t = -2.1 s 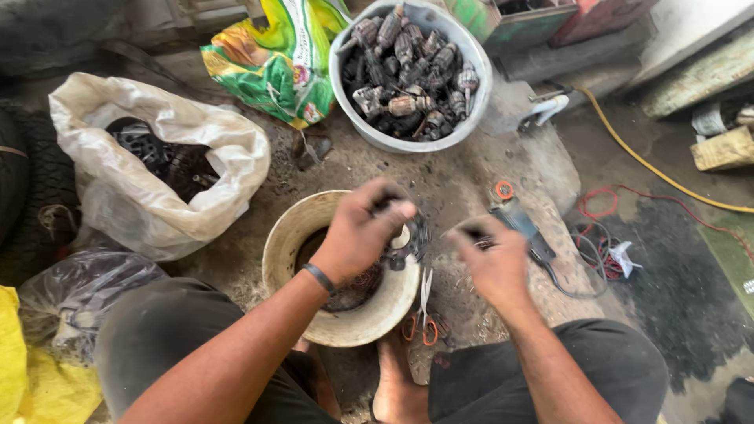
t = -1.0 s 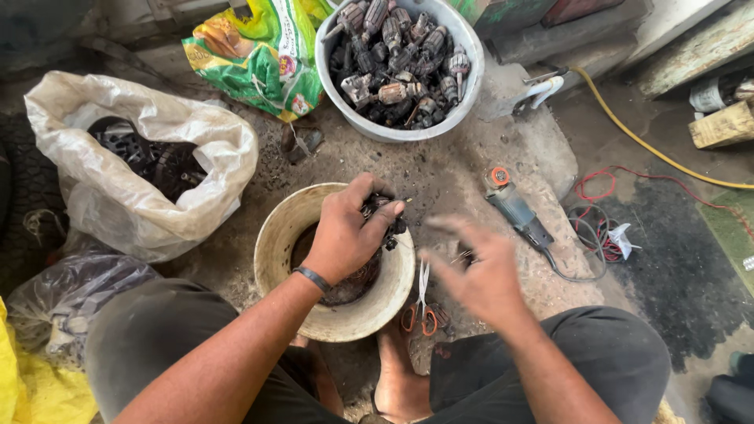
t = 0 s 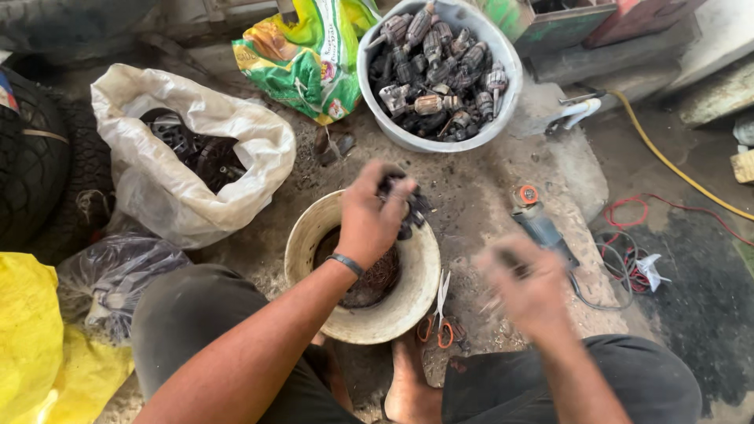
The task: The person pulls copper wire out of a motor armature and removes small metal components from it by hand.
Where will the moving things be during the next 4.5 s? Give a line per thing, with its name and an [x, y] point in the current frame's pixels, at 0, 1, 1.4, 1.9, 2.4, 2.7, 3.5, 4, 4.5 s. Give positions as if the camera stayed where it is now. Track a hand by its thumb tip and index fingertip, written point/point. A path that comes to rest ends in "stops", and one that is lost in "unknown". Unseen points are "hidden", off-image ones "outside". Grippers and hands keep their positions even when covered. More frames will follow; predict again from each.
dark round motor armature core: [402, 203] [404, 214] [410, 223] [420, 227] [414, 221] [413, 218] [411, 225] [397, 210] [400, 227]
tangled bunch of copper wire: [509, 271] [533, 267] [459, 281] [508, 256] [481, 268] [559, 243] [443, 278] [451, 283] [460, 292]
left hand: [408, 183]/[398, 180] [414, 192]/[402, 188] [422, 197]/[411, 202] [432, 206]/[422, 200] [416, 191]/[412, 198] [426, 204]/[415, 197] [419, 197]/[415, 202] [397, 178]/[394, 181] [403, 199]/[399, 204]
right hand: [480, 263]/[480, 269] [550, 237]/[575, 254] [437, 280]/[440, 252] [486, 232]/[486, 234] [462, 262]/[461, 256] [521, 227]/[533, 237] [416, 272]/[427, 246] [426, 278]/[419, 270] [459, 266]/[455, 252]

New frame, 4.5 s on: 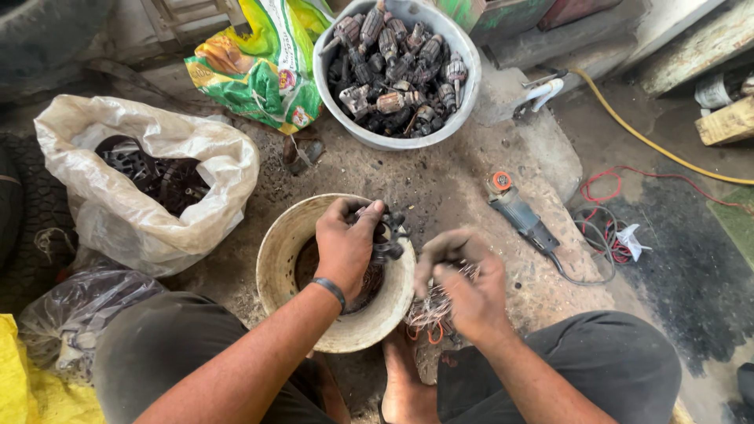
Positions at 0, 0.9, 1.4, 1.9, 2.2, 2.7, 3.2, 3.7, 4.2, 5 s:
dark round motor armature core: [378, 232] [399, 234] [383, 222] [375, 218] [377, 225] [391, 232] [381, 217] [392, 226] [376, 220] [383, 224]
tangled bunch of copper wire: [441, 294] [441, 278] [488, 245] [529, 263] [501, 253] [450, 269] [476, 274] [457, 265] [488, 262] [448, 288]
left hand: [378, 204]/[376, 209] [416, 225]/[403, 213] [387, 197]/[383, 202] [377, 193]/[373, 199] [385, 203]/[375, 212] [393, 208]/[388, 215] [377, 189]/[376, 200] [392, 204]/[386, 207] [372, 190]/[374, 202] [379, 194]/[378, 203]
right hand: [438, 269]/[432, 254] [422, 267]/[422, 254] [461, 245]/[463, 241] [524, 218]/[543, 228] [473, 243]/[483, 205] [423, 258]/[420, 254] [445, 265]/[458, 272] [421, 265]/[417, 246] [460, 234]/[471, 240] [413, 283]/[423, 285]

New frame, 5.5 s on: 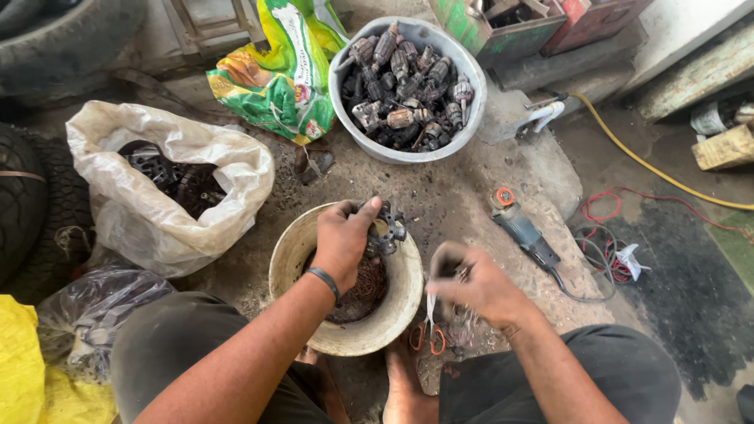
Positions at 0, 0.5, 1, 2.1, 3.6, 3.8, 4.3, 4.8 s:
dark round motor armature core: [381, 227] [396, 241] [390, 223] [394, 242] [481, 372] [489, 349] [443, 266] [438, 251]
tangled bunch of copper wire: [464, 289] [438, 306] [461, 302] [504, 261] [531, 353] [516, 355] [536, 250] [512, 244]
left hand: [376, 202]/[376, 214] [399, 213]/[395, 222] [381, 196]/[384, 208] [401, 220]/[399, 224] [506, 351]/[501, 348] [501, 343]/[496, 330] [459, 238]/[451, 240] [449, 221]/[440, 218]
right hand: [435, 293]/[443, 287] [412, 283]/[406, 252] [436, 283]/[454, 293] [502, 224]/[508, 219] [540, 325]/[545, 303] [518, 342]/[518, 307] [548, 224]/[544, 211] [530, 185]/[525, 209]

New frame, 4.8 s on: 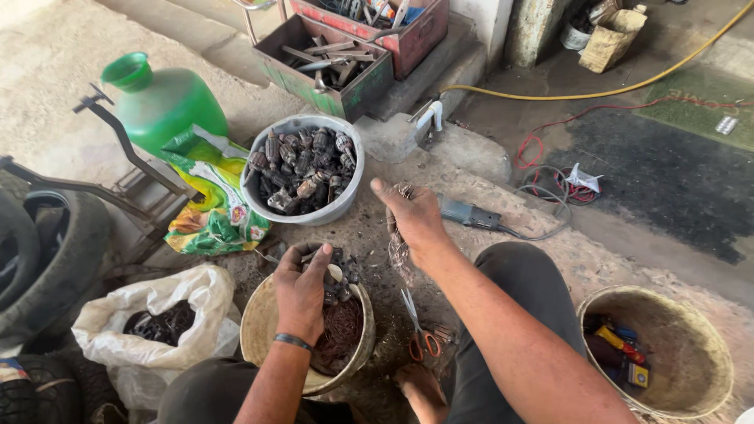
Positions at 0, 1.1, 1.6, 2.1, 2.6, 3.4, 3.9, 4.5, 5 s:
dark round motor armature core: [335, 273] [263, 247] [293, 264] [303, 280] [307, 264] [315, 278] [317, 280] [295, 269] [306, 273]
tangled bunch of copper wire: [399, 236] [340, 252] [364, 243] [354, 270] [390, 240] [381, 250] [368, 267] [387, 268] [370, 260]
left hand: [327, 247]/[325, 248] [248, 241]/[241, 233] [283, 244]/[281, 242] [289, 257]/[293, 253] [296, 247]/[297, 240] [308, 258]/[312, 262] [315, 260]/[315, 261] [283, 250]/[284, 253] [294, 252]/[298, 255]
right hand: [376, 188]/[397, 204] [309, 251]/[315, 255] [334, 244]/[347, 243] [331, 281]/[332, 283] [373, 247]/[404, 252] [363, 242]/[367, 237] [345, 279]/[344, 281] [368, 288]/[377, 287] [351, 274]/[347, 261]

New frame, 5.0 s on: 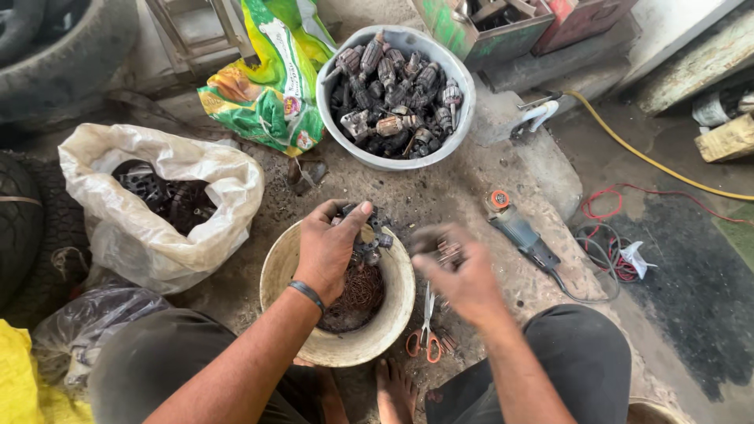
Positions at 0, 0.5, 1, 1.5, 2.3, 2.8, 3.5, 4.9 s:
dark round motor armature core: [366, 234] [354, 229] [350, 233] [350, 238] [355, 230] [350, 229] [341, 227] [353, 230]
tangled bunch of copper wire: [449, 259] [429, 269] [430, 260] [446, 248] [464, 251] [459, 287] [443, 261] [426, 274]
left hand: [367, 205]/[364, 207] [353, 203]/[350, 204] [351, 206]/[347, 205] [350, 206]/[350, 207] [358, 203]/[352, 203] [351, 206]/[343, 209] [347, 197]/[338, 198] [346, 193]/[351, 202]
right hand: [419, 262]/[420, 245] [392, 272]/[410, 277] [400, 256]/[427, 249] [415, 238]/[427, 246] [424, 248]/[431, 250] [461, 278]/[466, 276] [407, 266]/[414, 263] [393, 284]/[391, 277]

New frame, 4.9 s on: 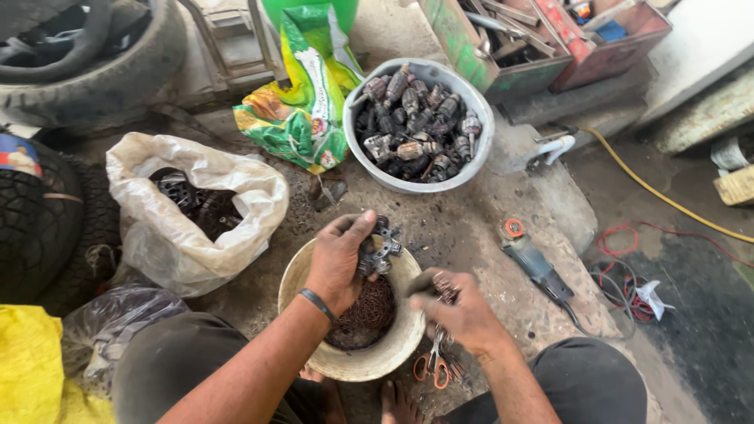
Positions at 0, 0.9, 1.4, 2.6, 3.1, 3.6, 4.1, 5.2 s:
dark round motor armature core: [376, 247] [368, 242] [379, 248] [374, 248] [388, 261] [377, 254] [384, 273] [384, 263]
tangled bunch of copper wire: [444, 294] [501, 287] [436, 294] [469, 309] [469, 278] [479, 303] [430, 285] [467, 304]
left hand: [371, 212]/[375, 221] [369, 216]/[365, 219] [371, 216]/[374, 224] [378, 223]/[371, 227] [400, 240]/[388, 238] [383, 235]/[373, 238] [382, 245]/[379, 246] [391, 241]/[385, 240]
right hand: [412, 303]/[409, 296] [491, 267]/[503, 284] [404, 297]/[398, 270] [467, 296]/[476, 280] [441, 271]/[442, 270] [455, 297]/[459, 290] [404, 286]/[403, 272] [462, 277]/[471, 272]

